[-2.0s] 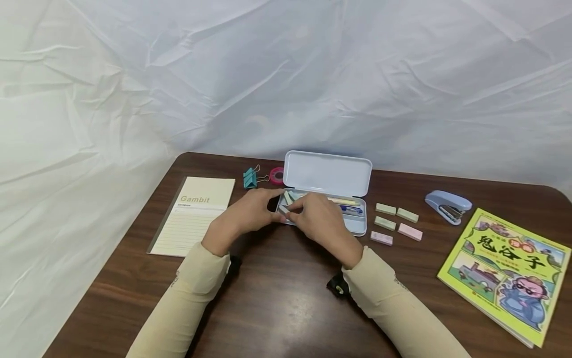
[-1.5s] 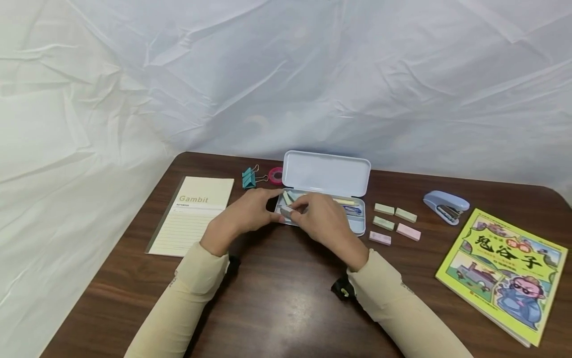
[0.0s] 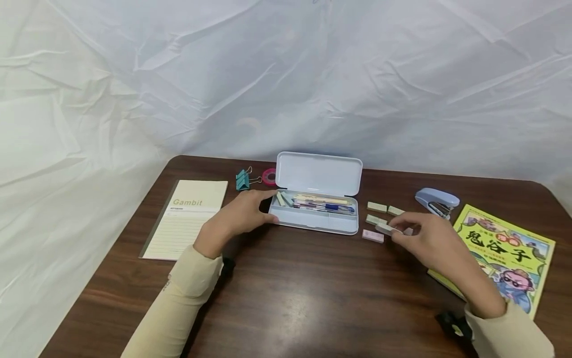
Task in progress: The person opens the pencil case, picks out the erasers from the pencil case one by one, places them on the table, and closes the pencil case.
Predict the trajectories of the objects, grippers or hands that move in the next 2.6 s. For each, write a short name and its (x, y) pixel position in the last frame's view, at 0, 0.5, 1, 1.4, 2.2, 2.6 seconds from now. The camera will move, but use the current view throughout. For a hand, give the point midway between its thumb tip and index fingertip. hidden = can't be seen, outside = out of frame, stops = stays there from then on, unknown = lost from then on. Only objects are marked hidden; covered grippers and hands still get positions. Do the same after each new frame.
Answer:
whitish eraser: (384, 229) (395, 235) (395, 238) (394, 242) stops
right hand: (395, 232) (404, 239) (405, 244) (403, 248) (402, 250) (386, 236)

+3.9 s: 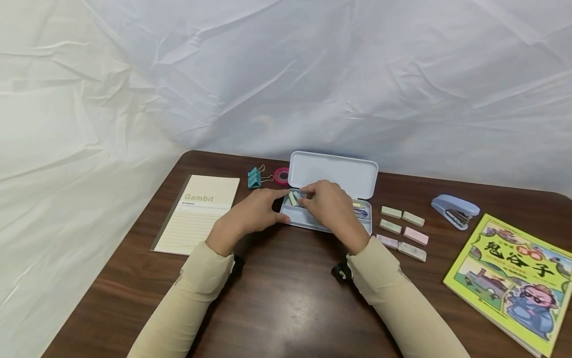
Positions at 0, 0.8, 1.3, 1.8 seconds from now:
light blue eraser: (299, 197) (298, 196) (300, 195) (316, 201)
right hand: (299, 197) (301, 198) (302, 196) (323, 203)

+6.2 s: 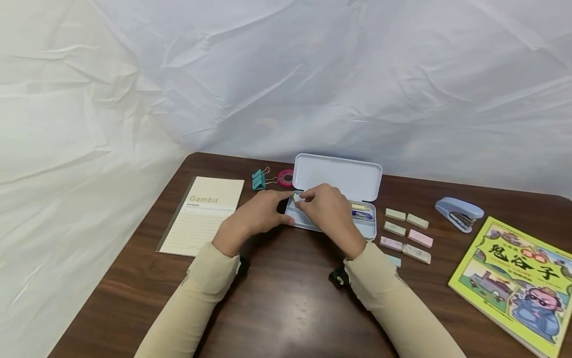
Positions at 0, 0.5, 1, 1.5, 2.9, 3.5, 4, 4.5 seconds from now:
pale yellow-green eraser: (297, 200) (297, 197) (298, 197) (306, 201) (404, 254) (412, 262) (411, 267) (412, 270)
right hand: (298, 201) (296, 204) (300, 202) (313, 204) (414, 258) (422, 265) (419, 271) (416, 275)

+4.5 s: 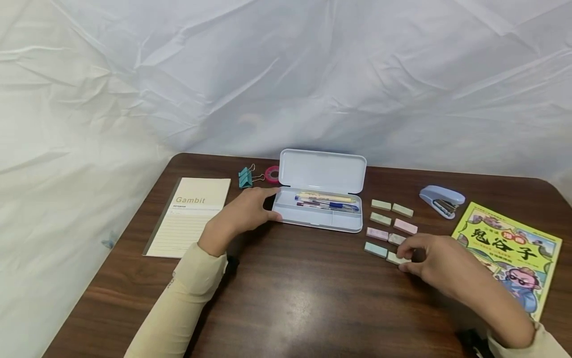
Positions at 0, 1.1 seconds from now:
left hand: (284, 203) (281, 183)
right hand: (402, 264) (379, 194)

